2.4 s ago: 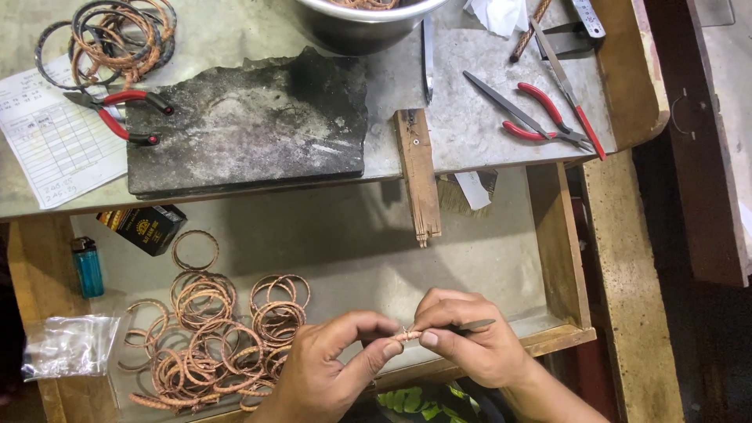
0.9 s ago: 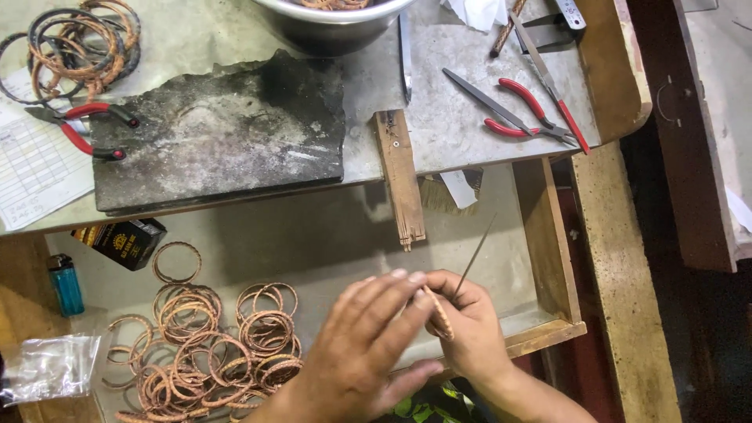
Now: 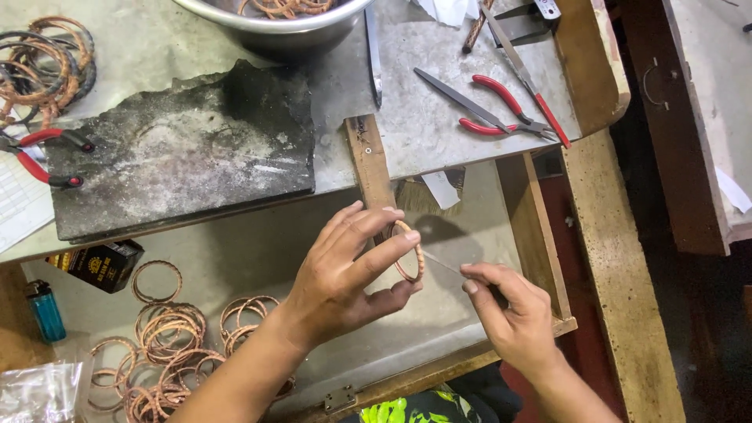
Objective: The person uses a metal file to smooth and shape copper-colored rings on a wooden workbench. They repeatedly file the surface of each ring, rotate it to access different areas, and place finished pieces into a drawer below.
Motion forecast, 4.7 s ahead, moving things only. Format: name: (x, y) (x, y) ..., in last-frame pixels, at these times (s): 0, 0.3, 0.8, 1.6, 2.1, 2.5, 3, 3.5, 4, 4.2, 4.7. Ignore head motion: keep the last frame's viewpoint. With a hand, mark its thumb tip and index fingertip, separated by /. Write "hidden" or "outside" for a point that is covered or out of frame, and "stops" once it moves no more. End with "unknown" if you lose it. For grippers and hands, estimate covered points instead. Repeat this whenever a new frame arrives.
small metal needle file: (450, 268) (452, 264) (457, 247) (424, 241) (435, 245) (442, 248) (415, 237) (439, 246) (412, 236) (435, 251) (417, 245)
left hand: (415, 277)/(414, 240) (417, 281)/(415, 238) (413, 265)/(419, 246) (421, 264)/(422, 236) (421, 259)/(416, 231) (428, 276)/(414, 231) (429, 272)/(411, 220) (431, 280)/(411, 226) (428, 280)/(405, 221) (430, 285)/(402, 222) (431, 287)/(399, 222)
right hand: (469, 288)/(466, 271) (473, 271)/(460, 265) (493, 249)/(471, 244) (435, 243)/(424, 248) (457, 254)/(438, 246) (470, 252)/(450, 248) (423, 243)/(414, 242) (467, 248)/(448, 246) (419, 246)/(411, 245) (458, 257)/(439, 248) (428, 254)/(419, 249)

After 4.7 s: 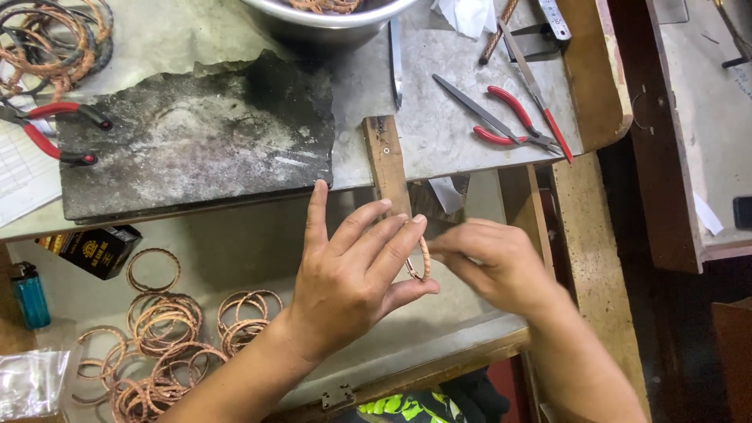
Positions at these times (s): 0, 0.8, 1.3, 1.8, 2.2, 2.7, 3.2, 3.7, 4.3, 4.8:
small metal needle file: (428, 247) (446, 260) (432, 251) (430, 236) (426, 241) (427, 239) (449, 255) (438, 245) (454, 260) (428, 240)
left hand: (446, 288)/(419, 223) (446, 289)/(421, 226) (448, 288)/(421, 226) (447, 285)/(435, 227) (417, 262)/(428, 222) (428, 252)/(434, 229) (425, 260)/(432, 228) (423, 261)/(431, 226) (423, 277)/(431, 226) (424, 275)/(426, 219)
right hand: (437, 256)/(430, 251) (461, 266)/(451, 261) (438, 262)/(431, 252) (437, 252)/(436, 253) (443, 249)/(428, 237) (446, 244)/(438, 250) (467, 264)/(453, 257) (454, 255)/(438, 245) (479, 266)/(461, 256) (443, 245)/(430, 242)

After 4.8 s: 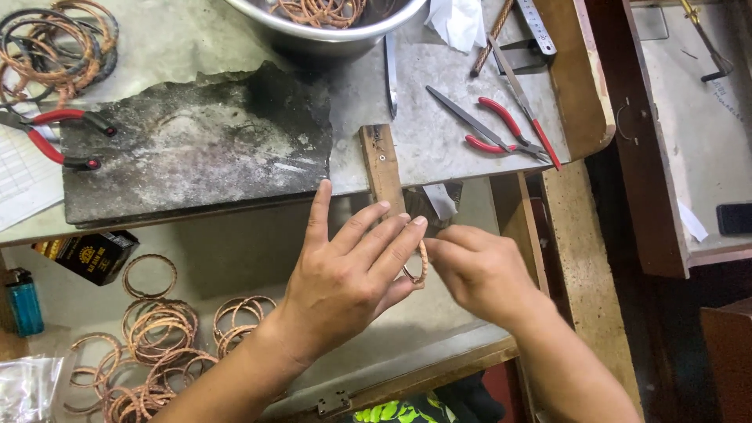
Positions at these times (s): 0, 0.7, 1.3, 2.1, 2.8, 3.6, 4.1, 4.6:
small metal needle file: (423, 244) (423, 247) (446, 266) (418, 248) (447, 262) (420, 243) (444, 265) (420, 245)
left hand: (419, 278)/(422, 223) (422, 285)/(417, 222) (423, 287)/(412, 220) (430, 287)/(406, 220) (418, 270)/(424, 224) (422, 276)/(421, 217) (420, 283)/(415, 215) (421, 281)/(416, 213)
right hand: (438, 249)/(425, 246) (437, 253)/(424, 244) (472, 272)/(455, 261) (435, 249)/(421, 240) (465, 268)/(454, 263) (441, 246)/(419, 239) (468, 271)/(451, 262) (433, 250)/(421, 240)

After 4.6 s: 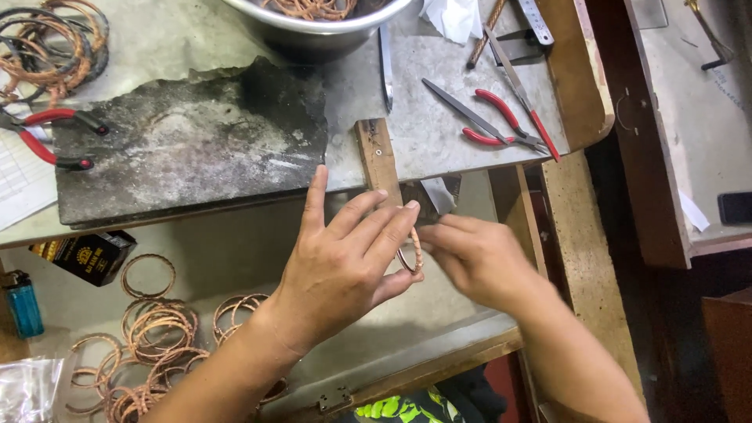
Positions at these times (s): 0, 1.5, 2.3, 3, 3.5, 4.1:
small metal needle file: (418, 240) (416, 234) (416, 238) (419, 243) (431, 254) (439, 265)
left hand: (420, 276)/(413, 207) (414, 255)/(419, 211) (414, 267)/(418, 212) (411, 265)/(417, 211) (419, 269)/(416, 210) (422, 282)/(413, 212)
right hand: (431, 244)/(420, 234) (442, 238)/(417, 232) (436, 246)/(419, 238) (437, 252)/(421, 239) (445, 258)/(436, 254) (463, 269)/(454, 268)

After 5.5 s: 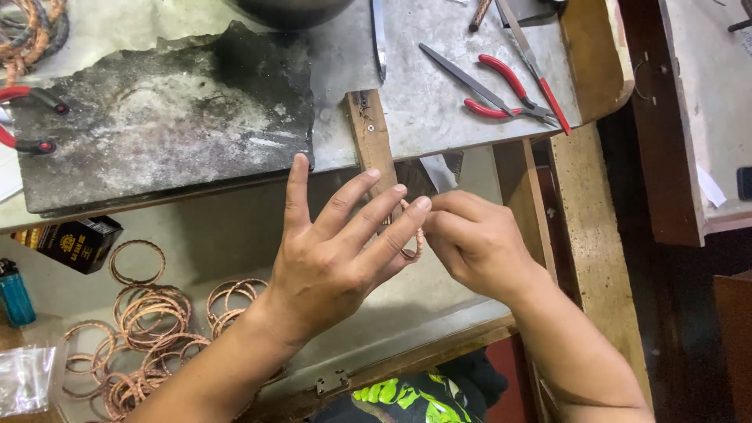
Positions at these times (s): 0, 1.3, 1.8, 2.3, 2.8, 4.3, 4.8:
small metal needle file: (418, 220) (426, 219) (433, 226) (421, 218) (448, 238) (443, 241) (416, 225)
left hand: (421, 242)/(425, 203) (420, 248)/(416, 198) (421, 249)/(416, 192) (423, 248)/(411, 181) (427, 271)/(411, 197) (421, 265)/(407, 192) (419, 267)/(407, 195)
right hand: (435, 219)/(422, 224) (442, 228)/(427, 222) (447, 236)/(434, 229) (435, 222)/(422, 215) (480, 241)/(463, 235) (472, 246)/(457, 240) (436, 229)/(419, 223)

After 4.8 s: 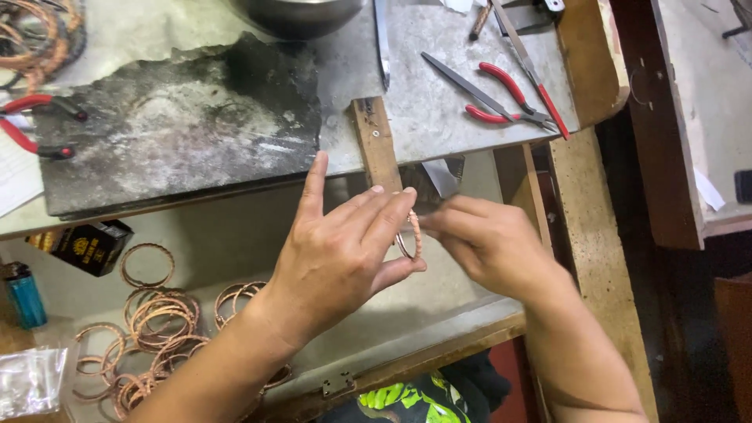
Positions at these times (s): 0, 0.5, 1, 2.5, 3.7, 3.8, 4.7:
twisted copper bangle: (408, 233) (409, 239) (395, 266) (420, 281) stops
small metal needle file: (418, 226) (424, 236) (458, 267) (461, 261) (460, 262) (460, 262) (454, 261)
left hand: (421, 266)/(410, 195) (431, 269)/(413, 198) (422, 290)/(392, 237) (270, 379)/(268, 341) outside outside (138, 373)/(133, 356)
right hand: (438, 229)/(421, 224) (442, 239)/(425, 230) (461, 272)/(455, 266) (430, 298)/(425, 296) (428, 297)/(423, 295) stops

